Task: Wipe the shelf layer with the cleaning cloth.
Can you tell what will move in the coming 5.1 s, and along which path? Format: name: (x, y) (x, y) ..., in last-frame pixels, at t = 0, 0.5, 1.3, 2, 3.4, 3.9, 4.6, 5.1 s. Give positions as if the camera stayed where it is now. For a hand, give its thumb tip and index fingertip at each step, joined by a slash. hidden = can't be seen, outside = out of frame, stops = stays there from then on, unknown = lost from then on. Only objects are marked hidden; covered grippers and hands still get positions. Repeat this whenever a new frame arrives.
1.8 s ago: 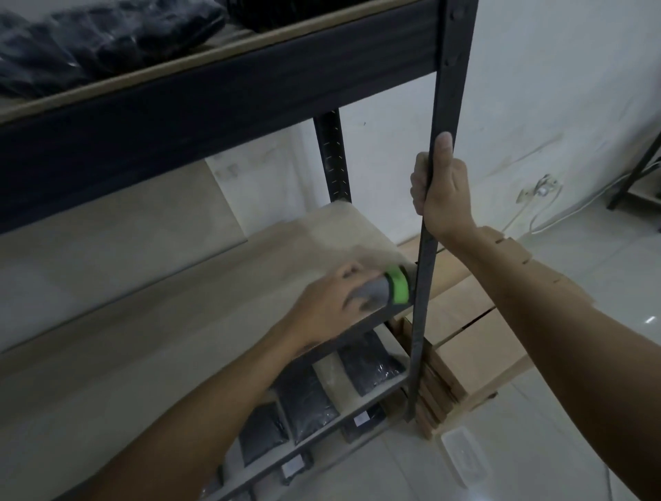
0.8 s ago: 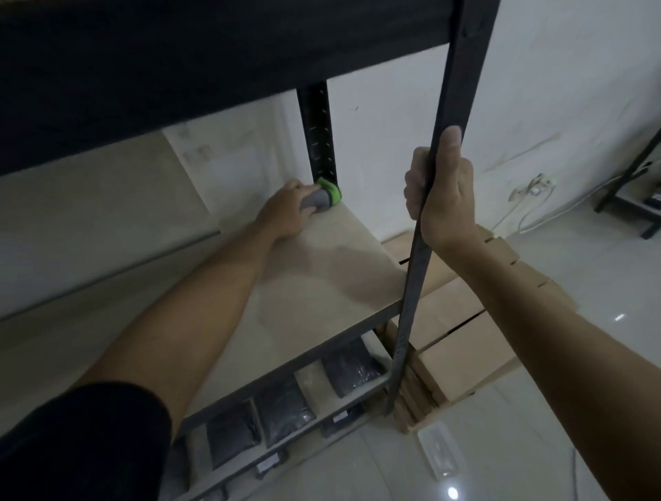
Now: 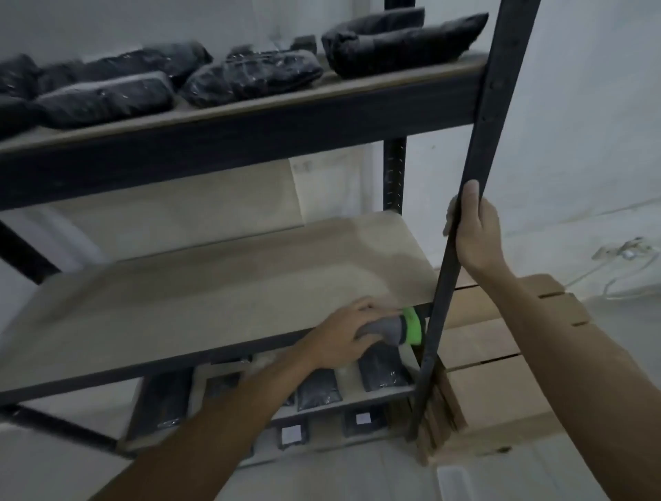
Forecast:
gray and green cleaning cloth: (390, 330) (339, 317) (347, 281) (338, 242) (285, 243) (286, 242) (359, 213) (267, 315)
left hand: (383, 329)/(399, 308) (341, 310)/(338, 304) (318, 316)/(321, 320) (201, 315)/(190, 318) (200, 321)/(197, 307) stops
right hand: (469, 177)/(449, 219) (348, 357)/(353, 328) (342, 264)/(342, 277) (335, 242)/(345, 232) (286, 247)/(286, 235) (289, 244)/(290, 230) (361, 216)/(368, 206) (278, 324)/(269, 301)

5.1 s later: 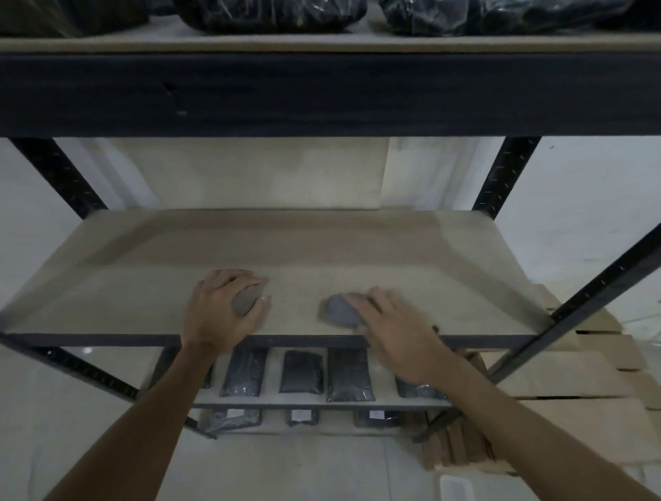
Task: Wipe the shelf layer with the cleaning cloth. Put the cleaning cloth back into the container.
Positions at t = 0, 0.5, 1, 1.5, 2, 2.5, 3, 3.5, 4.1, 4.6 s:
gray and green cleaning cloth: (346, 312) (395, 208) (318, 230) (289, 251) (280, 247) (287, 242) (272, 288) (279, 316) (388, 426) outside
left hand: (263, 298)/(260, 283) (210, 293)/(207, 279) (209, 294)/(207, 281) (209, 294)/(207, 281) (209, 294)/(207, 282) (210, 294)/(208, 281) (210, 294)/(208, 281) (197, 292)/(215, 278) (366, 384)/(370, 380) outside
right hand: (359, 325)/(348, 295) (401, 216)/(411, 202) (319, 241)/(318, 221) (297, 254)/(275, 235) (289, 252)/(274, 236) (283, 254)/(278, 235) (283, 291)/(269, 268) (267, 318)/(274, 277) (355, 434)/(374, 371) outside

